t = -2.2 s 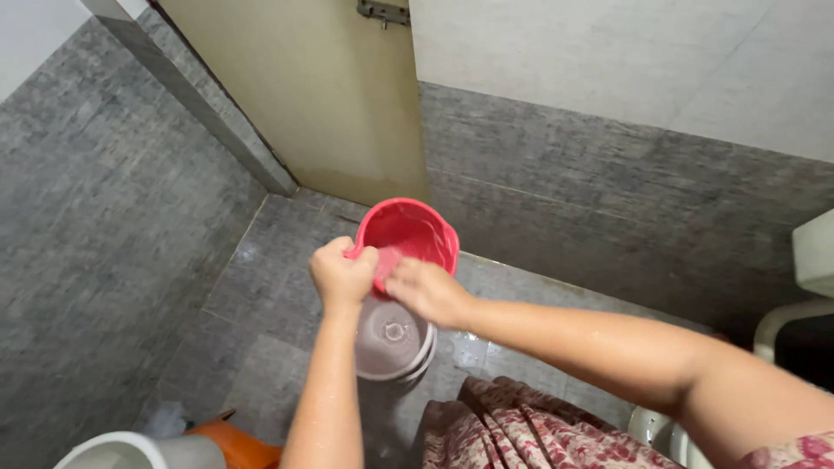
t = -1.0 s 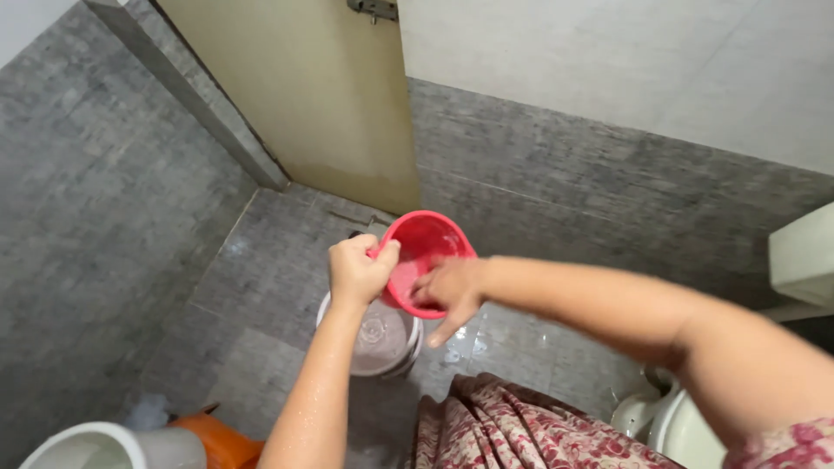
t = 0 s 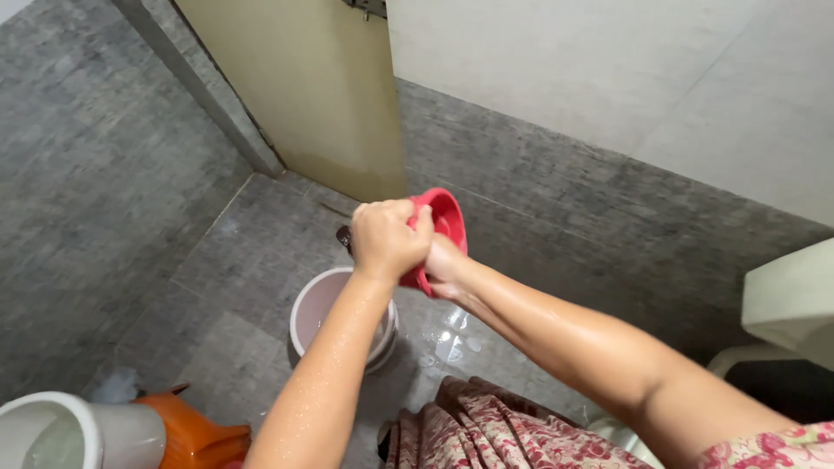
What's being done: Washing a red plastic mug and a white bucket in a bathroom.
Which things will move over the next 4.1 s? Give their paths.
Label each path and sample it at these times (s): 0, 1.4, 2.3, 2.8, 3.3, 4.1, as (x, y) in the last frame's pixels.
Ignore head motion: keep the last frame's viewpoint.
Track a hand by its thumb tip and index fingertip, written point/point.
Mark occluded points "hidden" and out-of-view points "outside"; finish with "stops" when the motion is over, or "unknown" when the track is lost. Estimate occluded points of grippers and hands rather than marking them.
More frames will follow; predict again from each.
red plastic mug: (435, 237) (259, 332) (290, 346) (340, 347) (356, 336) (332, 285)
small dark grey scrubber: hidden (352, 262) (377, 320) (419, 338) (415, 330) hidden
left hand: (424, 206)/(406, 224) (192, 338)/(193, 357) (292, 343)/(294, 352) (365, 358)/(361, 358) (362, 346)/(357, 346) (354, 322)/(344, 317)
right hand: (397, 267)/(390, 259) (355, 255)/(346, 247) (376, 316)/(375, 307) (417, 331)/(417, 326) (419, 317)/(411, 317) (389, 292)/(387, 292)

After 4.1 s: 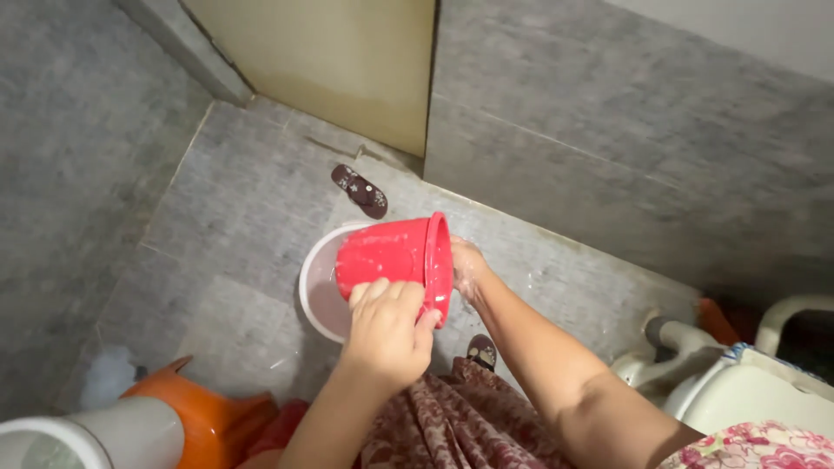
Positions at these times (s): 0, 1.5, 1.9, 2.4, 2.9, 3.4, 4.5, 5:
red plastic mug: (395, 263) (588, 214) (648, 307) outside hidden hidden outside (697, 397)
small dark grey scrubber: hidden (598, 191) (725, 283) outside hidden hidden hidden hidden
left hand: (436, 317)/(421, 311) (606, 306)/(579, 297) (647, 378)/(616, 358) outside unknown
right hand: (432, 242)/(428, 241) (573, 180)/(567, 201) (696, 298)/(704, 293) outside unknown

